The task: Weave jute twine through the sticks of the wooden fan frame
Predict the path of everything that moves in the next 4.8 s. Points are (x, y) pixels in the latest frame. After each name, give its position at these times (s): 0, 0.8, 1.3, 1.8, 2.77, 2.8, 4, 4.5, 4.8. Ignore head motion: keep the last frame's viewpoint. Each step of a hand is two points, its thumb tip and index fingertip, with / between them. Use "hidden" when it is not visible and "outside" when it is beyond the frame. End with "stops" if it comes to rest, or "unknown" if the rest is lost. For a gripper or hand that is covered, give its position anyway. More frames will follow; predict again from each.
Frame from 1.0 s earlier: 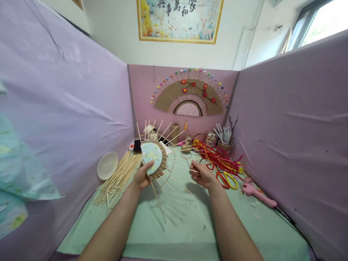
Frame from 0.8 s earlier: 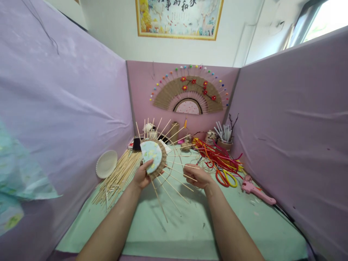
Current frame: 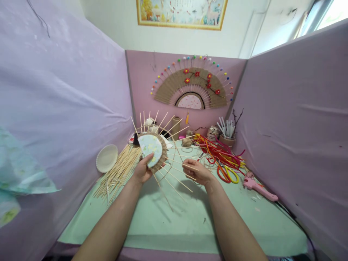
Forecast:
wooden stick fan frame: (159, 149) (153, 145) (151, 146) (162, 148) (159, 149) (159, 148) (149, 144) (165, 135) (172, 147)
jute twine strand: (182, 160) (190, 159) (191, 160) (181, 166) (180, 167) (180, 167) (187, 170) (196, 167) (197, 176)
left hand: (155, 154)/(159, 149) (152, 151)/(153, 146) (150, 150)/(152, 145) (165, 160)/(166, 150) (163, 168)/(175, 158) (163, 168)/(174, 158) (159, 163)/(167, 151) (174, 153)/(183, 141) (183, 160)/(187, 147)
right hand: (183, 165)/(186, 167) (193, 160)/(193, 163) (196, 159)/(193, 162) (176, 175)/(178, 179) (179, 177)/(180, 181) (179, 177)/(180, 181) (190, 172)/(192, 176) (197, 172)/(198, 177) (195, 182)/(197, 189)

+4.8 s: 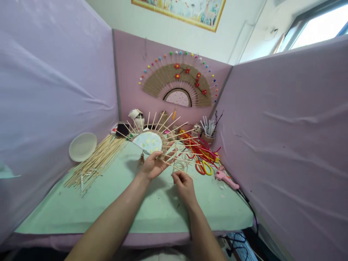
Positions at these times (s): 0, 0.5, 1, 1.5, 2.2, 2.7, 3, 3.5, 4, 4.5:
wooden stick fan frame: (154, 139) (150, 139) (148, 137) (144, 139) (145, 138) (149, 140) (148, 141) (149, 141) (142, 140) (149, 141)
jute twine strand: (175, 167) (173, 170) (183, 171) (167, 174) (165, 166) (177, 162) (177, 161) (177, 161) (181, 159) (184, 160)
left hand: (163, 152)/(169, 140) (159, 153)/(165, 146) (158, 154)/(163, 143) (158, 151)/(163, 145) (155, 152)/(162, 148) (158, 156)/(166, 152) (158, 158)/(165, 146) (157, 158)/(165, 148) (153, 155)/(159, 148) (156, 158)/(164, 149)
right hand: (173, 173)/(174, 179) (173, 177)/(173, 183) (193, 172)/(192, 180) (166, 183)/(167, 191) (165, 169)/(166, 175) (179, 159)/(178, 164) (179, 159)/(178, 163) (180, 158)/(179, 164) (186, 158)/(185, 161) (190, 156)/(189, 157)

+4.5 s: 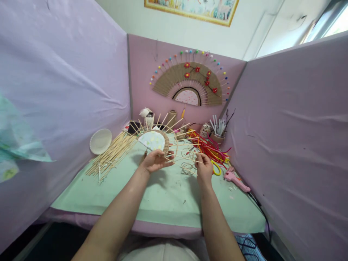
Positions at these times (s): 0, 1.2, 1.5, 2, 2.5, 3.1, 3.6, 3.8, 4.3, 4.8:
wooden stick fan frame: (158, 138) (167, 141) (162, 138) (167, 140) (179, 149) (179, 149) (173, 145) (173, 145) (177, 147) (184, 152)
jute twine strand: (191, 157) (191, 158) (193, 159) (193, 157) (196, 159) (195, 158) (196, 158) (197, 160) (198, 158) (200, 158)
left hand: (164, 154)/(172, 146) (168, 157)/(177, 152) (166, 154)/(174, 149) (167, 157)/(177, 153) (174, 168)/(186, 166) (173, 168)/(185, 163) (171, 161)/(181, 155) (171, 160)/(182, 155) (171, 166)/(183, 161) (175, 174)/(188, 171)
right hand: (198, 154)/(197, 156) (197, 154)/(197, 156) (205, 155)/(207, 154) (199, 155)/(202, 155) (200, 154)/(201, 156) (198, 155)/(200, 154) (210, 153)/(211, 157) (216, 154)/(214, 156) (213, 153)/(214, 154) (203, 155)/(206, 153)

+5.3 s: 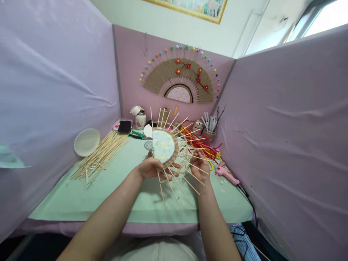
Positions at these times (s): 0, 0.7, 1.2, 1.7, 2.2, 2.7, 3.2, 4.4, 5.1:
wooden stick fan frame: (171, 147) (154, 144) (164, 156) (166, 158) (165, 157) (161, 154) (160, 157) (163, 163) (159, 162)
left hand: (162, 168)/(176, 159) (144, 163)/(157, 155) (146, 178)/(164, 172) (149, 178)/(165, 174) (151, 174)/(159, 169) (150, 159)/(154, 155) (146, 162)/(154, 158) (146, 167)/(158, 161) (143, 166)/(156, 158)
right hand: (198, 152)/(200, 151) (197, 152)/(198, 151) (192, 152)/(195, 151) (194, 152)/(197, 153) (196, 152)/(199, 152) (198, 153)/(200, 151) (199, 151)/(202, 152) (195, 151)/(198, 152) (208, 154)/(210, 154)

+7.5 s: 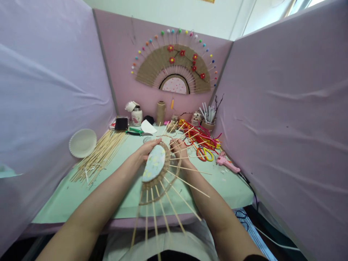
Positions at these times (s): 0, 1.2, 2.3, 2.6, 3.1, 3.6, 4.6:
wooden stick fan frame: (163, 169) (151, 176) (130, 165) (128, 164) (126, 167) (130, 163) (127, 160)
jute twine strand: (171, 140) (169, 147) (174, 103) (171, 116) (177, 114) (173, 159) (173, 159)
red pipe cleaner: hidden hidden (188, 107) (164, 106) (161, 139) (163, 139) (209, 82)
left hand: (164, 140)/(163, 145) (157, 144)/(156, 147) (134, 137)/(135, 137) (133, 137)/(134, 135) (132, 137)/(134, 134) (135, 138)/(137, 136) (135, 142)/(135, 138)
right hand: (170, 142)/(172, 143) (170, 149)/(171, 150) (197, 80)/(191, 85) (180, 101)/(183, 106) (190, 98)/(195, 104) (174, 135)/(170, 134) (212, 90)/(210, 94)

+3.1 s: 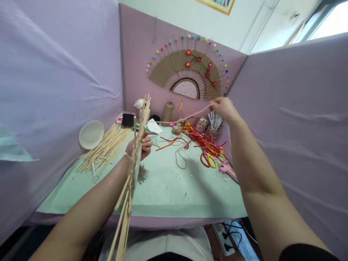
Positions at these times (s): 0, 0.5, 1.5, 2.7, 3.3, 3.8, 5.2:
wooden stick fan frame: (135, 163) (139, 160) (135, 157) (140, 170) (142, 166) (144, 166) (154, 186)
jute twine strand: (190, 117) (179, 161) (179, 161) (179, 161) (179, 161) (179, 161) (175, 158)
red pipe cleaner: (172, 140) (171, 140) (230, 91) hidden hidden hidden hidden
red and orange pipe cleaner bunch: (170, 146) (170, 146) hidden (171, 121) (211, 134) (212, 136) hidden
left hand: (143, 134)/(146, 131) (146, 135)/(149, 134) (143, 140)/(144, 135) (159, 145)/(162, 143) (157, 143)/(162, 139) (159, 145)/(163, 140) (167, 151)/(169, 150)
right hand: (205, 103)/(208, 110) (180, 137)/(177, 136) (228, 99)/(224, 102) (171, 122)/(169, 126) (212, 137)/(212, 138) (217, 141)/(218, 140) (179, 151)/(181, 151)

